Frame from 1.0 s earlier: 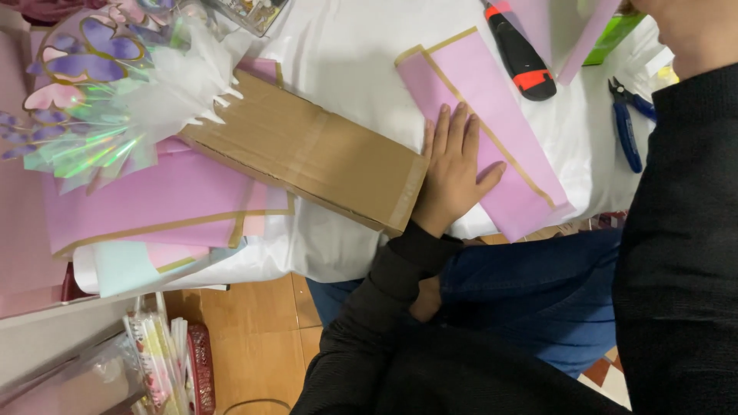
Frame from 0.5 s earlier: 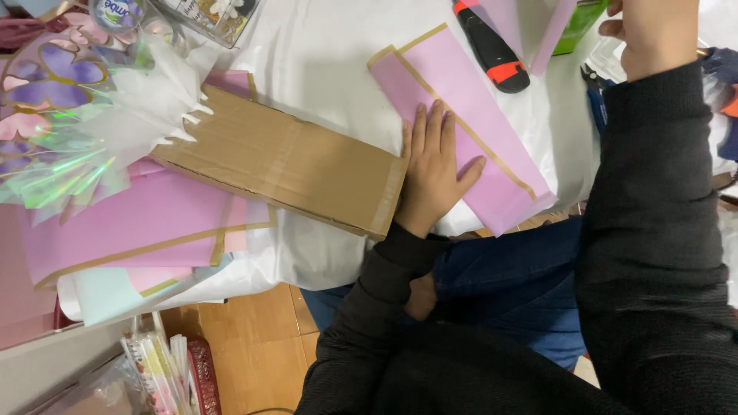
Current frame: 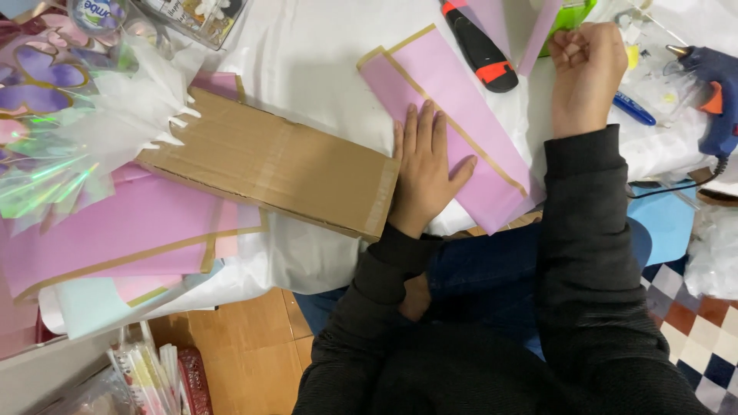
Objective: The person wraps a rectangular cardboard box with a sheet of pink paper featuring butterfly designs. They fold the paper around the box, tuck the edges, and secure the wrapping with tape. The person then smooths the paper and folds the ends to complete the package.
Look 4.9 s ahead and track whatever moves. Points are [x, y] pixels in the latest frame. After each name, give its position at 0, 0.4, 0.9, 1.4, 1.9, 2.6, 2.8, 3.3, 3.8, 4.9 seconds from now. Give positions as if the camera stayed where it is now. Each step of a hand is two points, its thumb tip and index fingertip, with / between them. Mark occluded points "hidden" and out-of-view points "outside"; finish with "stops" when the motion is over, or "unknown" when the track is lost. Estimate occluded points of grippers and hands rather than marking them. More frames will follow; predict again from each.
small piece of clear tape: hidden hidden [529, 123] [494, 155] [486, 153] [482, 150] [484, 150] [487, 152] [490, 153] [502, 162]
right hand: [582, 32]/[584, 49] [566, 35]/[570, 53] [534, 112]/[533, 120] [495, 155]/[498, 162] [489, 149]/[499, 169] [485, 148]/[506, 174] [486, 146]/[510, 172] [487, 147]/[517, 176] [488, 149]/[522, 176] [500, 166]/[550, 167]

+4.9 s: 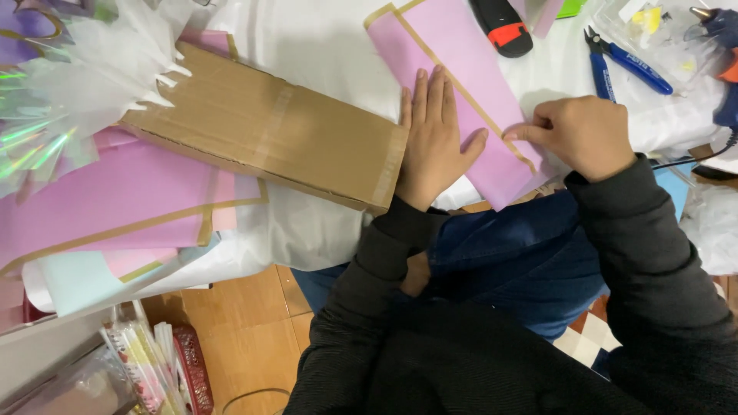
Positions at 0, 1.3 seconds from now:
folded pink paper with gold trim: [460, 95] [460, 115]
left hand: [484, 128]/[446, 75] [492, 202]/[445, 149]
right hand: [505, 139]/[556, 140] [515, 184]/[543, 153]

